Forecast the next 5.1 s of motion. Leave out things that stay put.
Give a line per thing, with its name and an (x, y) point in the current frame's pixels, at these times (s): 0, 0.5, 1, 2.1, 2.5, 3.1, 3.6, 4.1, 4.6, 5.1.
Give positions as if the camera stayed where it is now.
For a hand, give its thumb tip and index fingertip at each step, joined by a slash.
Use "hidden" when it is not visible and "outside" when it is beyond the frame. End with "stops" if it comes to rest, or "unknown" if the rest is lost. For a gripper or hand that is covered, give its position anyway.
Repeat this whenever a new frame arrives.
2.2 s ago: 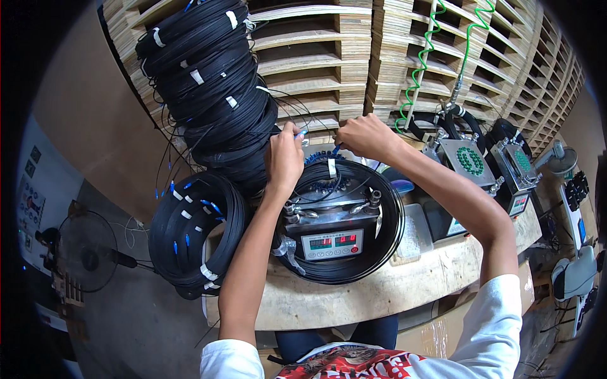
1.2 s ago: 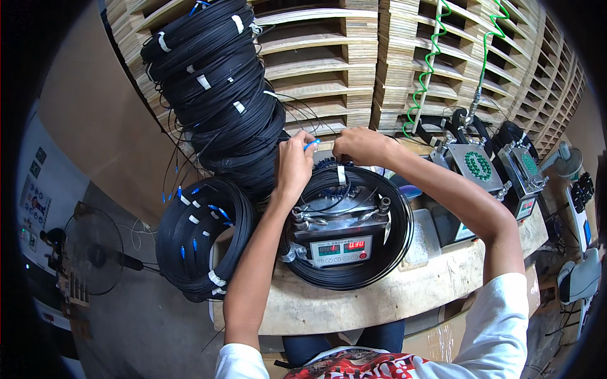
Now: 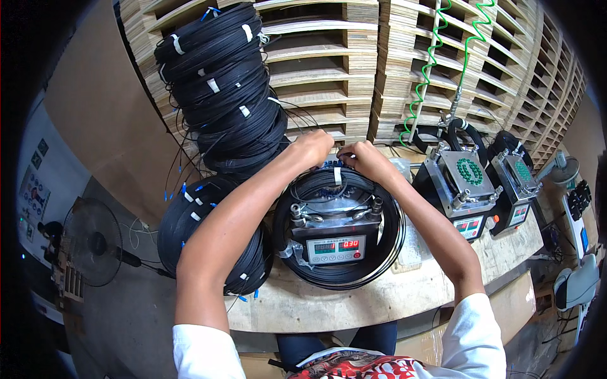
left hand: (319, 160)/(319, 157) (313, 162)/(314, 158) (330, 155)/(329, 149) (334, 154)/(332, 157) (334, 152)/(331, 155) (325, 146)/(313, 147) (282, 140)/(281, 144) (287, 137)/(288, 146) (280, 132)/(274, 122) (316, 226)/(305, 220)
right hand: (344, 160)/(339, 155) (335, 158)/(340, 159) (347, 142)/(354, 143) (358, 137)/(361, 146) (358, 136)/(354, 137) (367, 140)/(363, 135) (362, 163)/(361, 151) (372, 167)/(371, 161) stops

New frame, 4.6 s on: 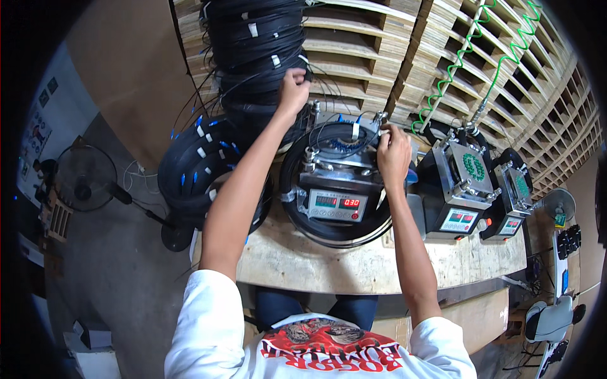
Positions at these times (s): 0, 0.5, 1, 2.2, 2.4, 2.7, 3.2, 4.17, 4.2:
left hand: (303, 86)/(299, 76) (323, 176)/(312, 169) (296, 165)/(292, 159) (297, 159)/(288, 144) stops
right hand: (385, 134)/(384, 130) (388, 135)/(389, 130) (390, 134)/(389, 131) (389, 179)/(394, 171) (397, 174)/(398, 167) (392, 183)/(397, 179) (396, 174)/(400, 169) (355, 213)/(350, 184) (356, 213)/(350, 183)

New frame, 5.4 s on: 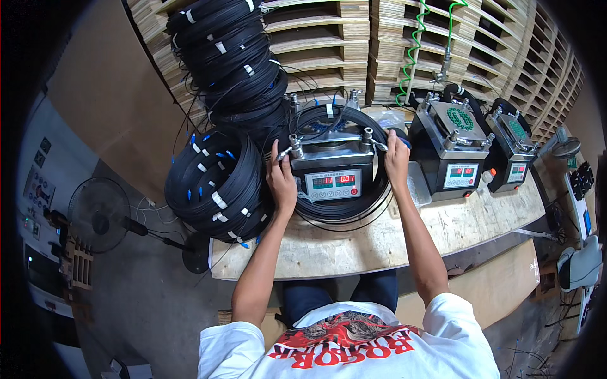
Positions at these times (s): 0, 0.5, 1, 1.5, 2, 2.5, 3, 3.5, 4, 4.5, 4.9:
left hand: (286, 157)/(277, 142) (287, 154)/(280, 154) (293, 136)/(283, 141) (287, 92)/(286, 104) (294, 98)/(274, 87) (289, 90)/(276, 97) (285, 99)/(282, 100) (290, 93)/(283, 100) stops
right hand: (393, 132)/(387, 132) (377, 147)/(386, 144) (381, 143)/(388, 146) (358, 89)/(361, 100) (360, 92)/(365, 90) (345, 89)/(350, 92) (351, 86)/(357, 91) (353, 87)/(356, 91) (349, 91)/(352, 91) (349, 91)/(358, 90) (349, 92)/(357, 87)

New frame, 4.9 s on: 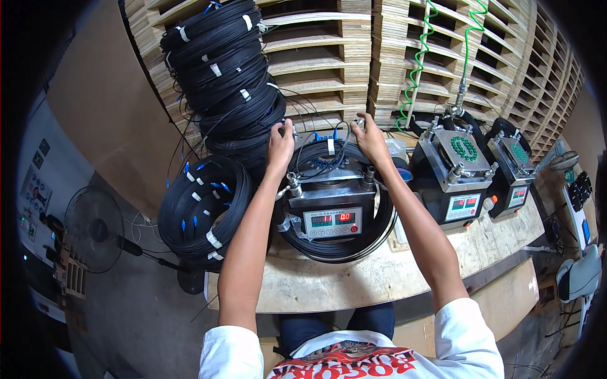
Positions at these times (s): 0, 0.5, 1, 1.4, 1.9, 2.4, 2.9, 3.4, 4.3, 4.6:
left hand: (286, 120)/(280, 127) (287, 120)/(285, 125) (296, 123)/(280, 122) (291, 123)/(278, 127) (293, 124)/(276, 124) (299, 130)/(281, 125) (295, 128)/(276, 124) (295, 129)/(279, 125) (294, 129)/(278, 125) (290, 131)/(275, 123)

